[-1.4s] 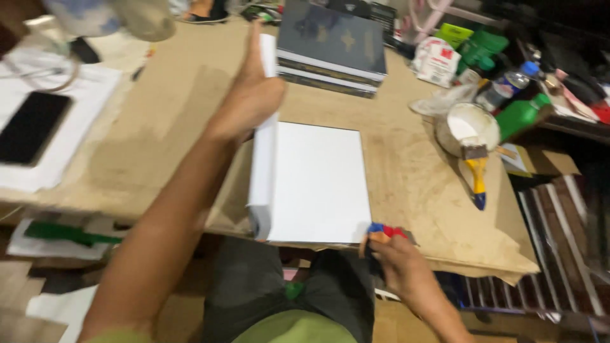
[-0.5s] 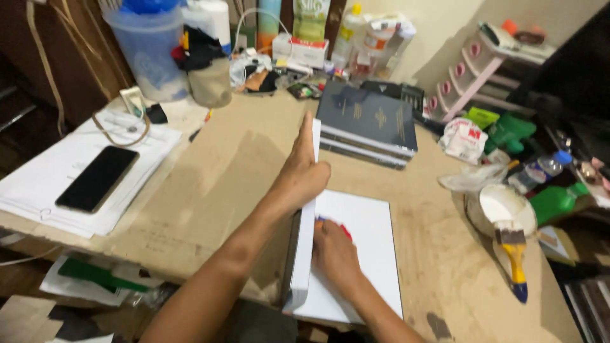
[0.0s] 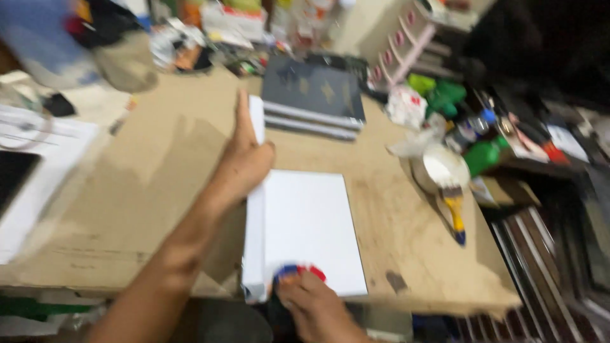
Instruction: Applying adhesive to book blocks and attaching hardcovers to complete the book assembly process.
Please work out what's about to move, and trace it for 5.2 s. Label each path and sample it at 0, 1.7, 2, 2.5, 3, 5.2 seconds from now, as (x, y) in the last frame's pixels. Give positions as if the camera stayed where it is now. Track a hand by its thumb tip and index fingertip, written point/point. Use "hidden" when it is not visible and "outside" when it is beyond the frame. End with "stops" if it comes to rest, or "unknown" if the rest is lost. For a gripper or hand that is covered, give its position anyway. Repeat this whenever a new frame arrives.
dark navy hardcover book with gold lettering: (295, 229) (256, 226) (294, 237) (295, 239) (288, 218) (288, 257)
multicolored cloth rag: (295, 277) (425, 263) (409, 257) (399, 268) (307, 249) (248, 181)
left hand: (268, 149)/(242, 92) (225, 181)/(207, 149) (234, 208)/(224, 176) (254, 244)/(241, 218) (236, 274)/(229, 264) (238, 317)/(253, 333)
right hand: (298, 290)/(286, 284) (443, 250)/(430, 258) (403, 261)/(408, 251) (418, 246)/(409, 259) (332, 226)/(338, 211) (246, 179)/(254, 188)

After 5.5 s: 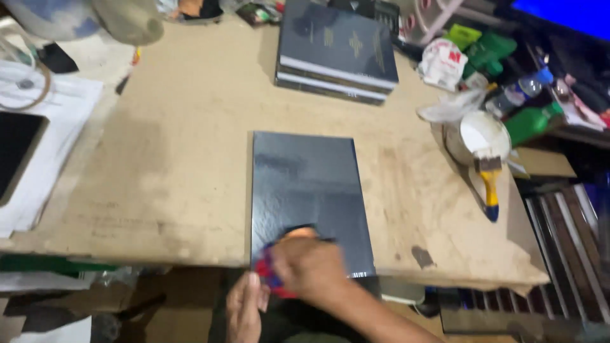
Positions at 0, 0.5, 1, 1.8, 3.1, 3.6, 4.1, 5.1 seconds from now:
dark navy hardcover book with gold lettering: (307, 202) (307, 205) (305, 196) (307, 194) hidden hidden (301, 204) (298, 232)
multicolored cloth rag: (281, 259) (371, 252) (367, 261) (353, 201) (246, 206) (289, 206) (295, 256) (396, 244)
left hand: (252, 277)/(264, 297) (252, 274)/(262, 313) (335, 237)/(330, 210) (308, 238)/(328, 196) unknown
right hand: (278, 255)/(288, 262) (378, 252)/(381, 262) (374, 254)/(373, 256) (361, 188)/(369, 209) (247, 188)/(258, 193) (295, 201)/(299, 204) (296, 248)/(302, 250) (411, 212)/(405, 234)

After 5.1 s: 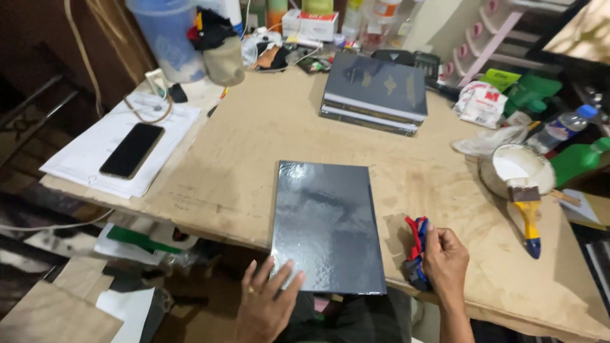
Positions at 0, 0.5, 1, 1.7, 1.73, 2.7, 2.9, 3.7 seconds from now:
dark navy hardcover book with gold lettering: (326, 227) (369, 209) (294, 206) (291, 209) (291, 209) (328, 198) (328, 198) (325, 194)
multicolored cloth rag: (417, 252) (417, 252) (420, 249) (405, 240) (405, 241) (374, 254) (372, 229) (372, 208)
left hand: (295, 289)/(295, 271) (324, 209)/(329, 199) (235, 141)/(230, 137) (277, 266)/(281, 260) (283, 265)/(286, 257) (350, 228)/(346, 195) (351, 232)/(347, 197) (341, 220)/(342, 193)
right hand: (432, 224)/(426, 244) (432, 226)/(428, 248) (433, 224)/(427, 240) (412, 241)/(410, 229) (412, 240)/(409, 228) (380, 253)/(381, 255) (382, 226)/(382, 227) (381, 205)/(380, 203)

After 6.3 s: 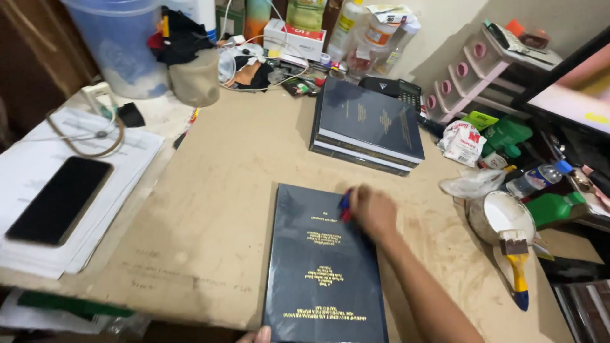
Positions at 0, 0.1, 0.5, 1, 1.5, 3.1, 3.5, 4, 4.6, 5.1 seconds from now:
dark navy hardcover book with gold lettering: hidden (324, 263) (322, 265) (323, 275) (323, 269) (272, 339) outside outside (305, 340) outside
multicolored cloth rag: (347, 205) (335, 201) (314, 342) outside (417, 334) (427, 287) (433, 312) (432, 310) stops
right hand: (345, 203)/(347, 212) (343, 184)/(348, 197) (313, 321)/(321, 332) (272, 317)/(284, 323) (424, 315)/(422, 337) (445, 266)/(437, 276) (446, 292)/(444, 311) (446, 290)/(442, 306) (446, 285)/(445, 301) (444, 285)/(435, 303)

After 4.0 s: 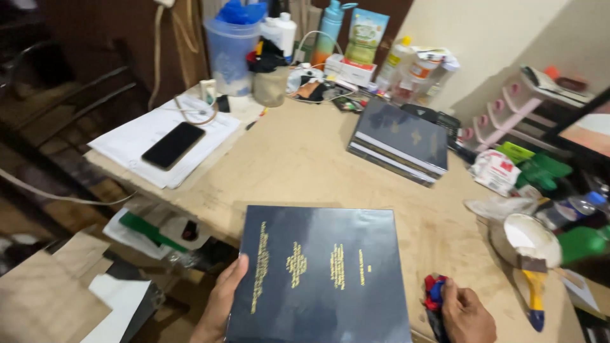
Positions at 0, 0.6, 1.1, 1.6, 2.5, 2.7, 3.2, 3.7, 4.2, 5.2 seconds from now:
dark navy hardcover book with gold lettering: (319, 276) (314, 267) (314, 269) (320, 262) (422, 108) (409, 127) (408, 122) (407, 122) (408, 122) (412, 133)
multicolored cloth rag: (435, 297) (441, 304) (440, 296) (433, 297) (437, 313) stops
left hand: (243, 257)/(257, 256) (252, 251)/(272, 251) (250, 251)/(274, 253) (260, 248)/(273, 249) (382, 80)/(375, 95) (379, 100)/(366, 111) (368, 132)/(364, 119) (365, 135)/(358, 125) (366, 133)/(358, 126) (337, 170)/(336, 161)
right hand: (449, 280)/(446, 299) (453, 283)/(452, 302) (450, 278)/(440, 298) (459, 283)/(460, 280) (472, 130)/(474, 144) (467, 145)/(462, 160) (445, 174)/(451, 164) (445, 171)/(450, 166) (445, 174)/(448, 171) unknown

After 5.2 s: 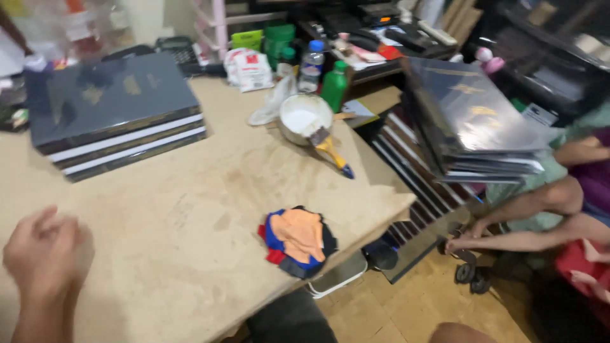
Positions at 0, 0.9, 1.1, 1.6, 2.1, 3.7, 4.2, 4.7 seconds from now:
dark navy hardcover book with gold lettering: (472, 105) (479, 106) (483, 104) (471, 100) (141, 289) (130, 263) (122, 274) (101, 314)

